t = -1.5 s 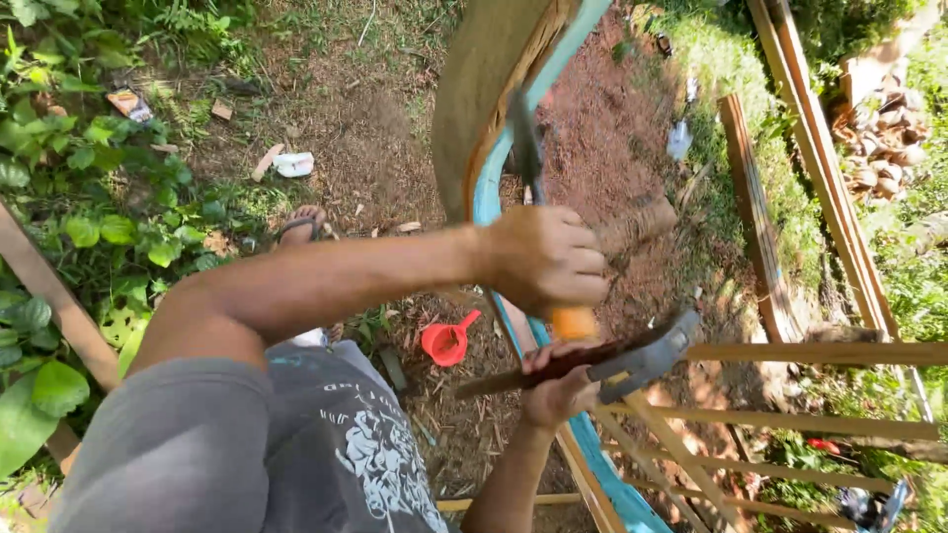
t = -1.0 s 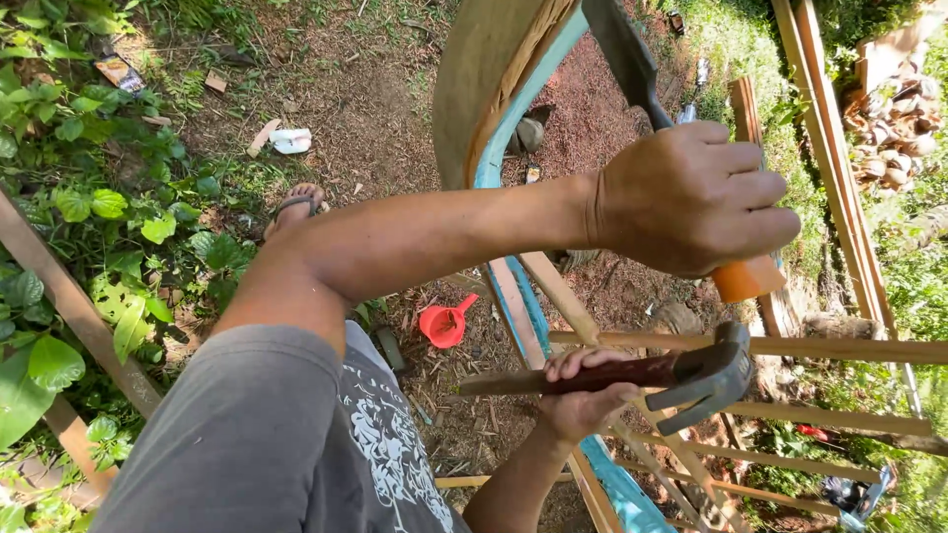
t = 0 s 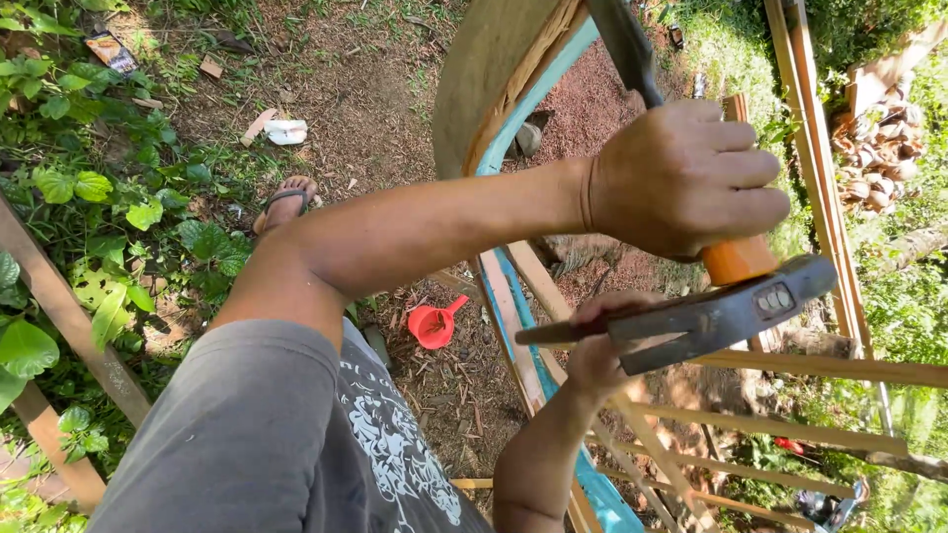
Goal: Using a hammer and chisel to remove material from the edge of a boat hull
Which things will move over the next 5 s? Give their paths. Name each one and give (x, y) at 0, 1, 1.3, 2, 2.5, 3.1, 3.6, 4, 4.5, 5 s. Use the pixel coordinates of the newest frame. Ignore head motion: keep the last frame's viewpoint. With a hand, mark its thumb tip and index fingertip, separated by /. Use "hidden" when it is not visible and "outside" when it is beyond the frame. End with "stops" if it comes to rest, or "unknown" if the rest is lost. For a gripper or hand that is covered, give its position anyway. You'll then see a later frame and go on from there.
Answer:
chisel with orange handle: (659, 111) (599, 143) (621, 195) (629, 147) (594, 144) (610, 189) (603, 180) (604, 162) (542, 150) (594, 176)
claw hammer with dark red wooden handle: (659, 323) (616, 360) (609, 394) (601, 311) (582, 324) (545, 393) (614, 431) (637, 473) (542, 373) (562, 400)
left hand: (778, 213)/(740, 213) (648, 259)/(627, 242) (680, 312)/(666, 305) (721, 244)/(680, 234) (652, 244)/(616, 240) (685, 293)/(661, 274) (666, 266)/(637, 267) (666, 235)/(644, 243) (560, 251)/(537, 224) (659, 274)/(640, 267)
right hand: (637, 327)/(626, 305) (612, 382)/(570, 338) (604, 416)/(562, 378) (596, 312)/(574, 292) (573, 334)/(547, 335) (568, 399)/(523, 382) (604, 456)/(584, 388) (631, 524)/(618, 431) (549, 371)/(515, 367) (583, 412)/(540, 391)

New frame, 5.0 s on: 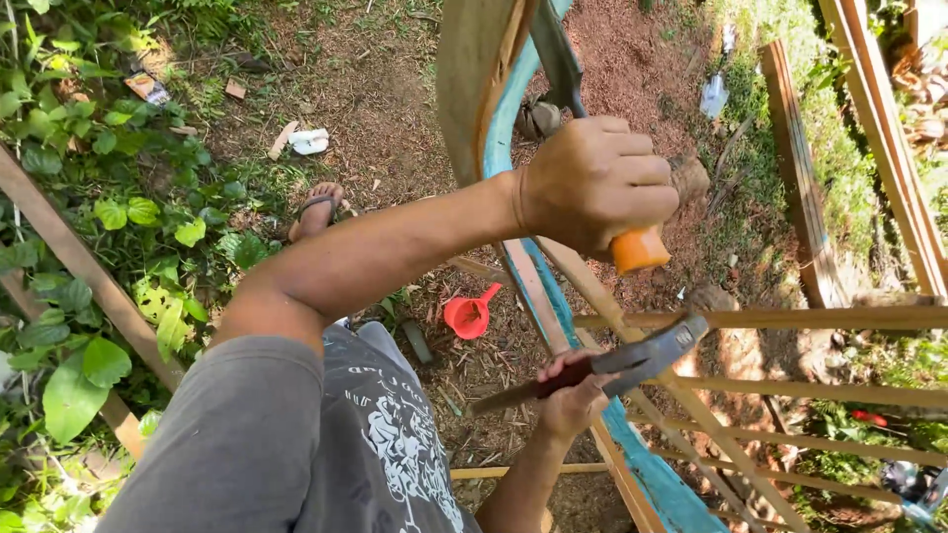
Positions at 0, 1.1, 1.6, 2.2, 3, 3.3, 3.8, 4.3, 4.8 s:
chisel with orange handle: (582, 118) (581, 113) (525, 110) (592, 95) (595, 93) (518, 94) (573, 149) (564, 141) (565, 131)
claw hammer with dark red wooden handle: (592, 369) (655, 387) (538, 342) (578, 364) (580, 277) (503, 331) (523, 373) (618, 389) (608, 415)
left hand: (663, 211)/(644, 208) (663, 184)/(634, 197) (561, 212)/(536, 203) (674, 193)/(651, 194) (671, 195)/(641, 184) (551, 196)/(513, 190) (646, 228)/(625, 226) (628, 221)/(606, 223) (630, 194)/(605, 211)
right hand: (615, 378)/(570, 362) (658, 433)/(628, 357) (550, 339)/(511, 333) (589, 371)/(560, 356) (593, 294)/(541, 268) (512, 334)/(481, 346) (541, 366)/(503, 373) (624, 422)/(575, 361) (615, 473)/(606, 393)

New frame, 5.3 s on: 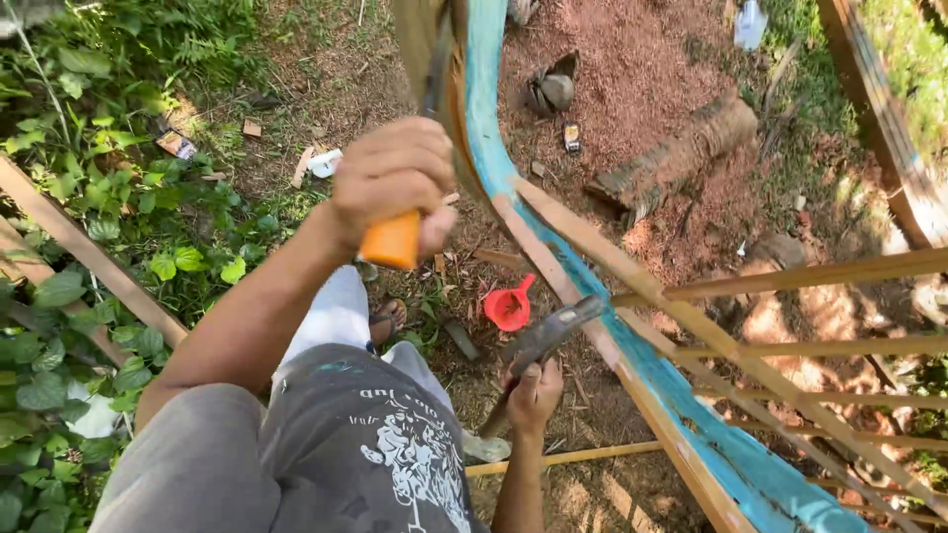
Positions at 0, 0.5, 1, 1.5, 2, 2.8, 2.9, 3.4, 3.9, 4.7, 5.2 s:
chisel with orange handle: (425, 124) (524, 145) (516, 145) (521, 142) (521, 132) (547, 188) (532, 156) (510, 132) (522, 122) (500, 115) (550, 120)
claw hammer with dark red wooden handle: (530, 360) (547, 382) (648, 418) (657, 434) (632, 401) (527, 386) (534, 380) (598, 377) (561, 299) (530, 384) (551, 396)
left hand: (458, 209)/(439, 211) (615, 204)/(597, 213) (599, 202)/(581, 214) (601, 191)/(580, 206) (597, 175)/(578, 192) (643, 270)/(614, 283) (638, 233)/(606, 235) (587, 216)/(574, 212) (605, 192)/(596, 195) (585, 195)/(550, 198) (645, 206)/(622, 212)
right hand: (536, 367)/(518, 369) (563, 385)/(537, 380) (664, 470)/(627, 390) outside/(717, 474) (647, 457)/(619, 377) (545, 367)/(524, 378) (553, 362)/(527, 374) (599, 401)/(564, 337) (592, 314)/(546, 284) (547, 368)/(525, 386) (575, 379)/(542, 391)

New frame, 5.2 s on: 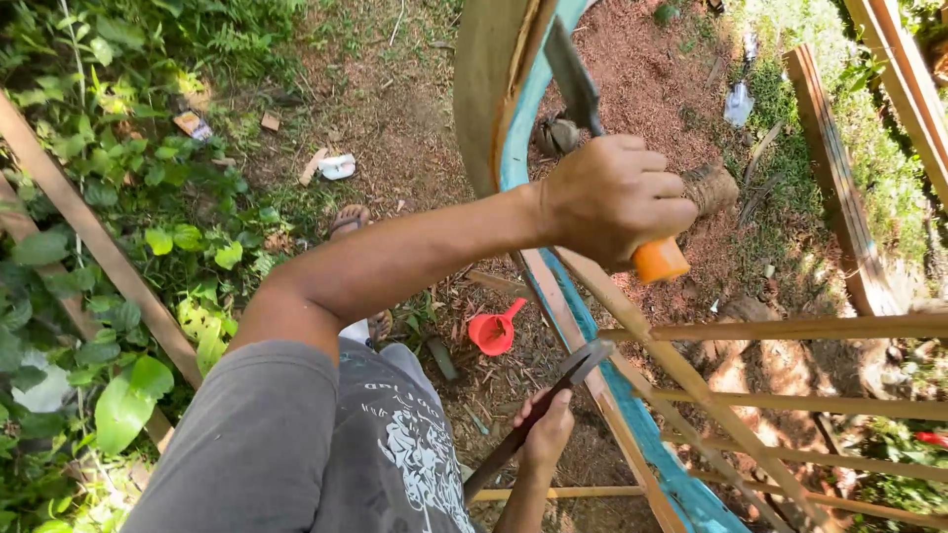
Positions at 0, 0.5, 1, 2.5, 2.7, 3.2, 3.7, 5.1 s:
chisel with orange handle: (600, 139) (571, 138) (583, 134) (580, 114) (522, 118) (566, 158) (556, 158) (576, 109)
claw hammer with dark red wooden handle: (542, 407) (606, 382) (606, 334) (587, 326) (589, 308) (585, 358) (623, 393) (506, 427)
left hand: (672, 223)/(651, 225) (632, 219)/(616, 226) (650, 213)/(641, 215) (649, 169)/(638, 179) (574, 212)/(545, 205) (631, 234)/(619, 238) (615, 223)/(594, 234) (603, 186)/(577, 180)
right hand: (567, 393)/(533, 402) (604, 398)/(573, 377) (608, 358)/(564, 313) (588, 344)/(556, 311) (601, 321)/(556, 300) (610, 368)/(562, 352) (625, 420)/(588, 371) (515, 404)/(491, 433)

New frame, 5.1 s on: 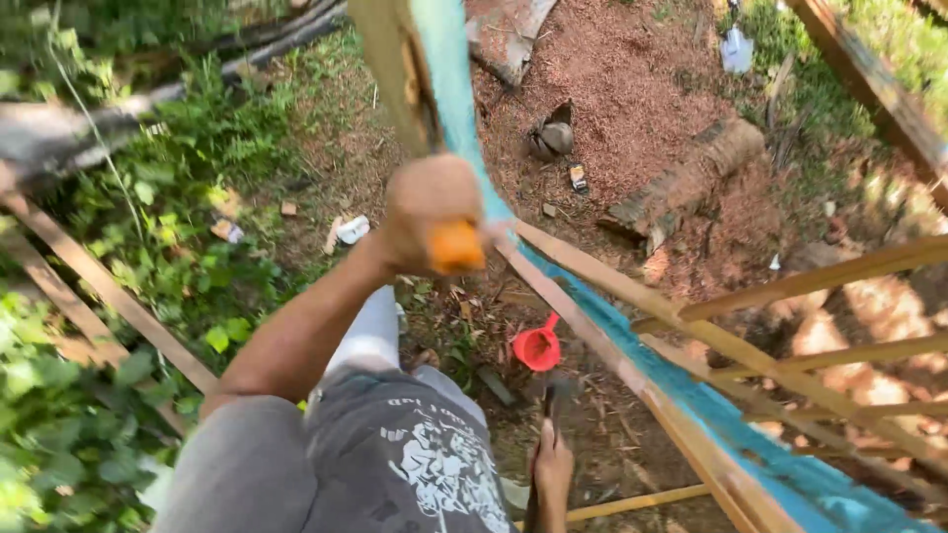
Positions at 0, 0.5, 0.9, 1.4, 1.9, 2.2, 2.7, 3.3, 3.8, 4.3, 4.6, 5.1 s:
chisel with orange handle: (438, 166) (340, 74) (386, 131) (394, 149) (340, 147) (351, 167) (360, 175) (344, 165) (330, 151) (328, 143) (303, 134) (317, 132)
claw hammer with dark red wooden handle: (545, 444) hidden hidden hidden (224, 377) (230, 363) (262, 283) (220, 330) (224, 276) (252, 311) (218, 339) (130, 442)
left hand: (482, 223)/(467, 222) (380, 136)/(352, 122) (379, 159)/(396, 154) (379, 227)/(384, 238) (301, 238)/(298, 243) (323, 260)/(325, 257) (343, 254)/(349, 256) (320, 263)/(317, 245) (303, 258)/(305, 231) (294, 245)/(296, 228) (263, 229)/(261, 216) (293, 221)/(277, 207)

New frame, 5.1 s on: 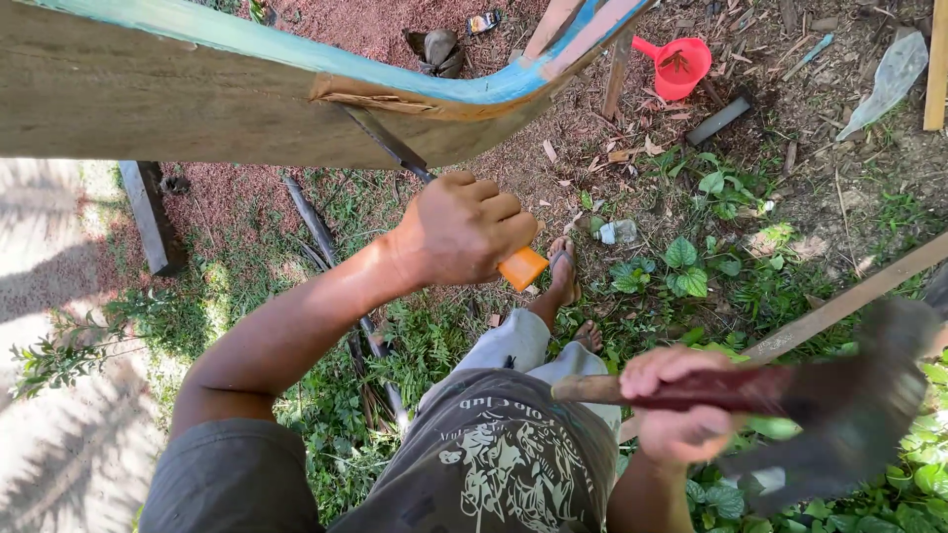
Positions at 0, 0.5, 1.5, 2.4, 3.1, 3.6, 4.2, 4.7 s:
chisel with orange handle: (432, 182) (421, 159) (466, 171) (482, 179) (487, 170) (506, 171) (475, 185) (420, 184)
claw hammer with dark red wooden handle: (741, 391) (542, 273) (678, 342) (602, 313) (761, 400) (597, 305) (649, 338) (682, 381)
left hand: (517, 221)/(502, 234) (530, 220)/(507, 206) (545, 216)/(535, 220) (551, 224)/(546, 224) (555, 203)/(549, 208) (547, 223)/(537, 231) (562, 232)/(544, 231) (508, 245)/(496, 245)
right hand: (720, 422)/(668, 377) (540, 299)/(526, 310) (679, 359)/(635, 360) (600, 312)/(581, 341) (768, 435)/(709, 370) (606, 298)/(583, 322) (659, 329)/(620, 341) (657, 413)/(614, 368)

